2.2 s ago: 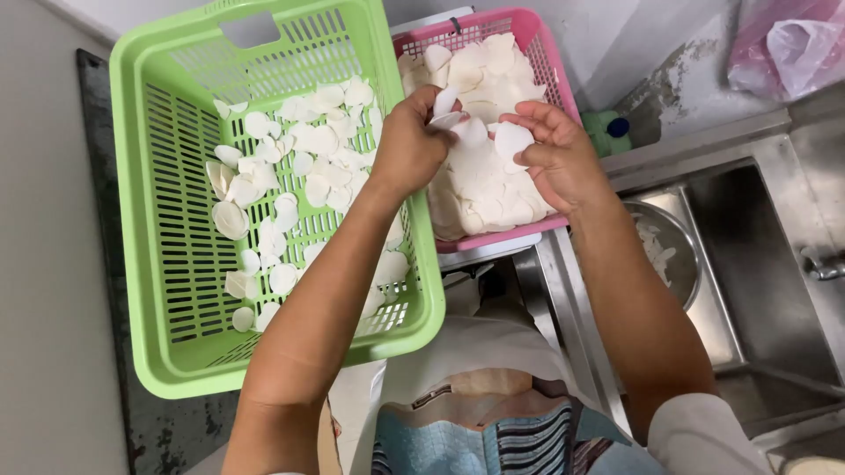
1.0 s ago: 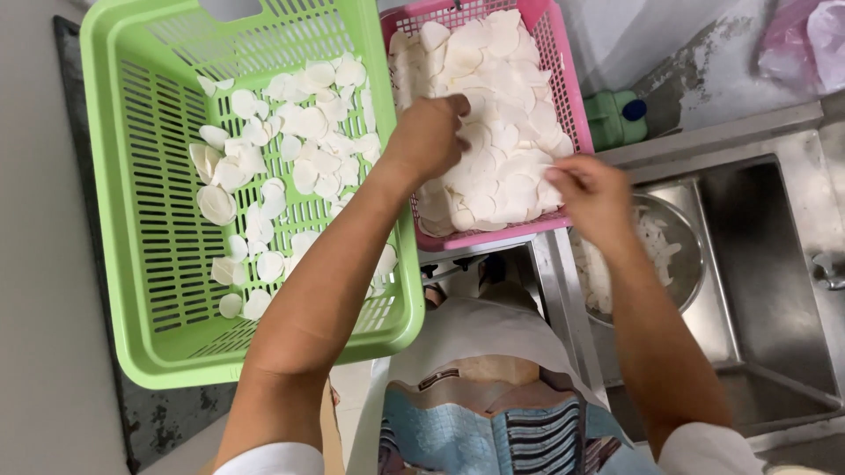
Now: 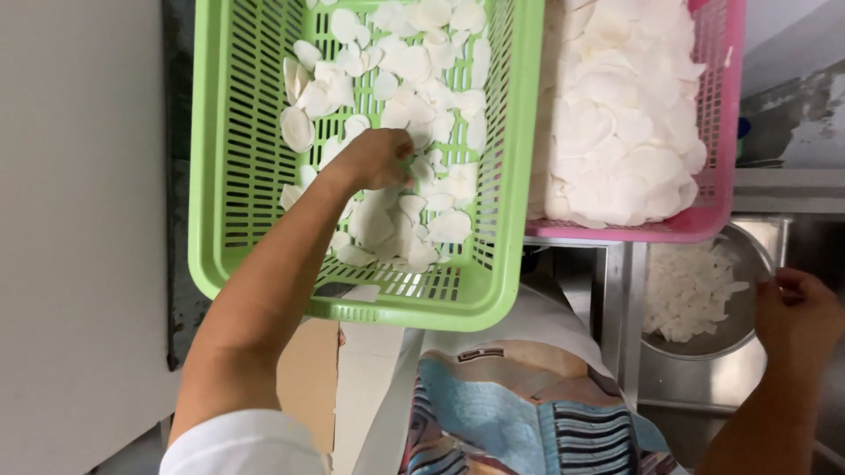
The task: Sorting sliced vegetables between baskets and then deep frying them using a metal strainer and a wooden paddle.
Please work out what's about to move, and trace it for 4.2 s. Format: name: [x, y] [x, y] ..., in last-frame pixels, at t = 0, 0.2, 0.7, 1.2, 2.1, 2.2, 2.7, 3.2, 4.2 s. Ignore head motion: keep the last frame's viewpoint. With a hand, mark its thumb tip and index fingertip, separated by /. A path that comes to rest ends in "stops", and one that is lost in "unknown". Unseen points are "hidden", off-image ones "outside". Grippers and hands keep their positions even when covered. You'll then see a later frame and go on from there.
bunch of white vegetable slices: hidden [376, 228] [385, 232] [399, 224] [626, 35] [652, 22] [627, 8] [620, 38] [667, 10]
left hand: [410, 186]/[409, 157] [389, 229]/[408, 178] [377, 251]/[383, 201] [399, 251]/[394, 198] [650, 58]/[641, 27] [671, 54]/[671, 19] [607, 26]/[623, 8] [635, 24]/[622, 6] [639, 11]/outside
right hand: [764, 279]/[773, 278] [718, 286]/[735, 277] [673, 266]/[689, 258] [643, 279]/[660, 267] [653, 83]/[680, 37] [630, 82]/[657, 41] [680, 33]/[692, 9] [689, 24]/[712, 11] outside/[728, 32]

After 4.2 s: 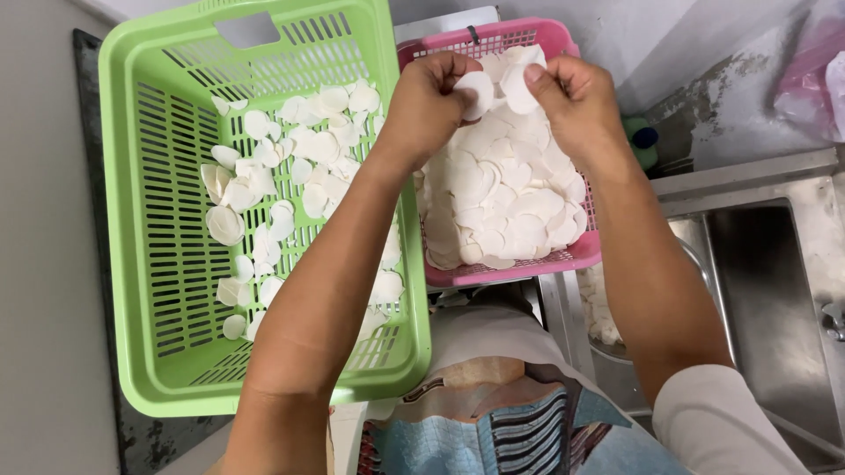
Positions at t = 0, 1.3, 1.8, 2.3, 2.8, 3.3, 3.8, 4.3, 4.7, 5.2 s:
bunch of white vegetable slices: hidden hidden hidden hidden [327, 196] [334, 193] [346, 193] [354, 220] [338, 196] [490, 160]
left hand: [470, 94]/[486, 78] [214, 287]/[215, 256] [221, 308]/[228, 279] [284, 261]/[291, 228] [321, 252]/[330, 237] [325, 209]/[325, 208] [351, 205]/[340, 190] [357, 241]/[353, 220] [359, 202]/[349, 186] [477, 162]/[475, 136]
right hand: [529, 69]/[543, 100] [524, 138]/[521, 132] [493, 192]/[493, 195] [470, 216]/[471, 199] [564, 213]/[565, 219] [657, 321]/[658, 318] [584, 312]/[589, 303] [590, 284]/[595, 272] [524, 253]/[527, 237] [514, 152]/[507, 152]

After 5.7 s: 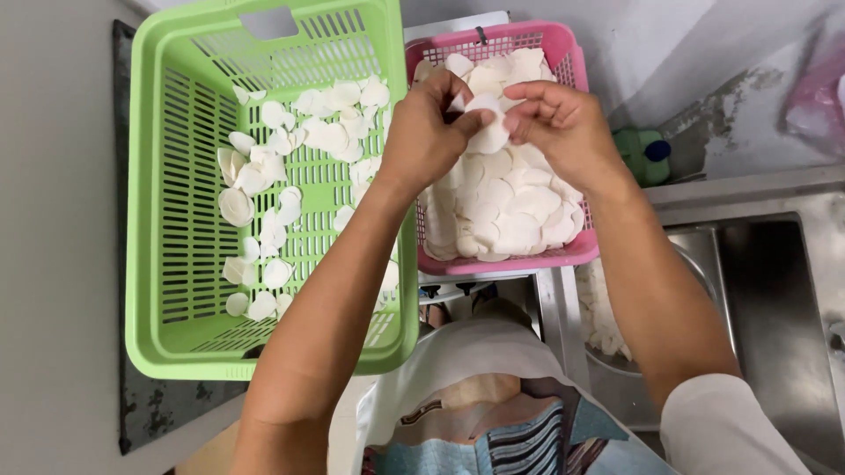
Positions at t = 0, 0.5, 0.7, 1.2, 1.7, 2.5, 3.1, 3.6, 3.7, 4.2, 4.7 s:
bunch of white vegetable slices: [485, 123] [460, 135] hidden hidden hidden hidden hidden hidden hidden hidden hidden
bunch of white vegetable slices: hidden hidden hidden hidden [246, 187] [264, 182] [428, 170] [457, 147] [463, 148] [472, 156] [473, 149]
left hand: [482, 115]/[472, 106] [464, 137]/[461, 133] [492, 139]/[455, 141] [334, 142]/[324, 132] [247, 210]/[248, 201] [277, 193]/[274, 181] [422, 169]/[427, 155] [464, 169]/[471, 140] [466, 168]/[474, 138] [476, 162]/[472, 134] [484, 173]/[480, 141]
right hand: [516, 112]/[510, 87] [523, 139]/[499, 125] [515, 140]/[500, 138] [544, 118]/[536, 111] [672, 288]/[679, 278] [525, 297]/[535, 279] [460, 182]/[456, 158] [486, 177]/[489, 141] [481, 172]/[482, 152] [497, 147]/[496, 141] [499, 160]/[494, 146]

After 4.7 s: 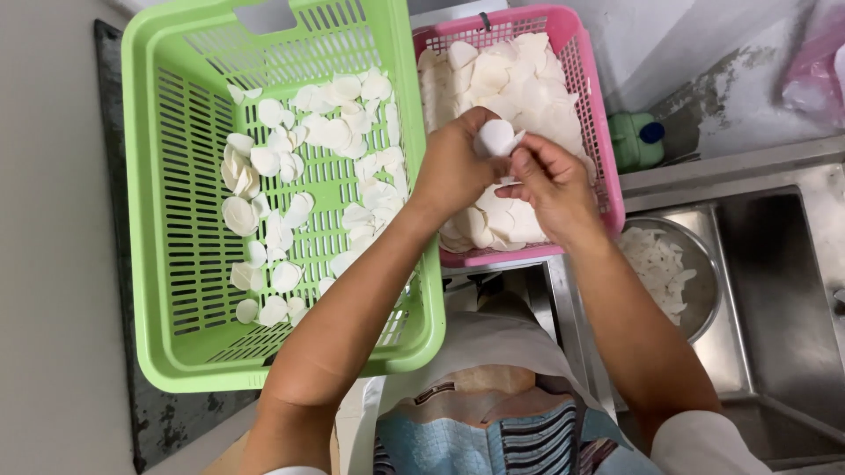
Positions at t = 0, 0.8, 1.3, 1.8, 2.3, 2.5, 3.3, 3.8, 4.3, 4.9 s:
white vegetable slice: hidden hidden hidden [358, 254] [465, 192] hidden hidden hidden hidden hidden
bunch of white vegetable slices: hidden hidden hidden hidden hidden hidden [374, 233] [465, 159] [489, 160] [489, 170]
left hand: [512, 161]/[505, 128] [381, 167]/[380, 163] [363, 287]/[348, 263] [360, 264]/[359, 254] [465, 175]/[457, 181] [454, 151]/[452, 131] [369, 248]/[363, 243] [469, 181]/[467, 158] [485, 157]/[501, 148] [482, 176]/[501, 142]
right hand: [525, 147]/[518, 133] [694, 261]/[705, 252] [590, 283]/[601, 266] [590, 282]/[599, 263] [490, 192]/[493, 187] [558, 184]/[559, 182] [583, 242]/[585, 250] [491, 159]/[494, 155] [507, 164]/[525, 131] [515, 175]/[519, 166]

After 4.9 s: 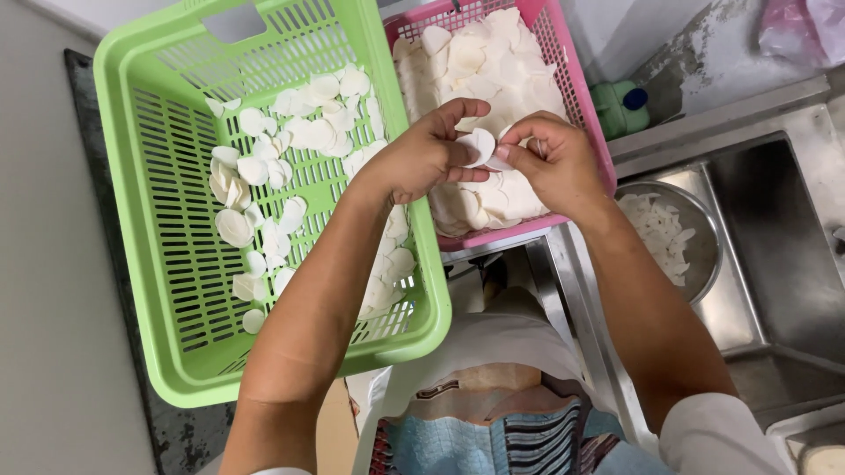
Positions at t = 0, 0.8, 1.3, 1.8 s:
small white vegetable scrap: hidden [675, 151] [680, 258] hidden
left hand: [472, 154]/[486, 119] [476, 140]/[484, 130] [464, 145]/[465, 124] outside
right hand: [504, 149]/[507, 140] [671, 163]/[672, 146] [683, 261]/[668, 252] [599, 222]/[625, 231]

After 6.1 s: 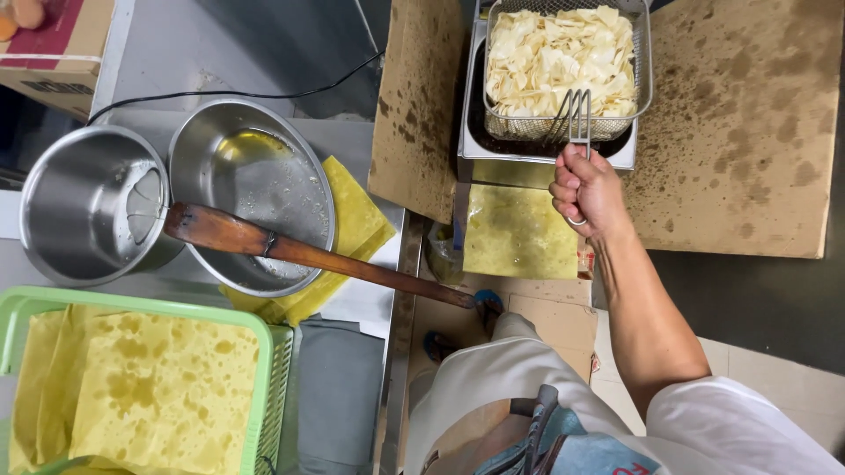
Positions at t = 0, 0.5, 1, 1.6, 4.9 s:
right hand: [568, 144]/[560, 159] [595, 95]/[587, 109] [581, 185]/[541, 217] [592, 362]/[587, 354] outside

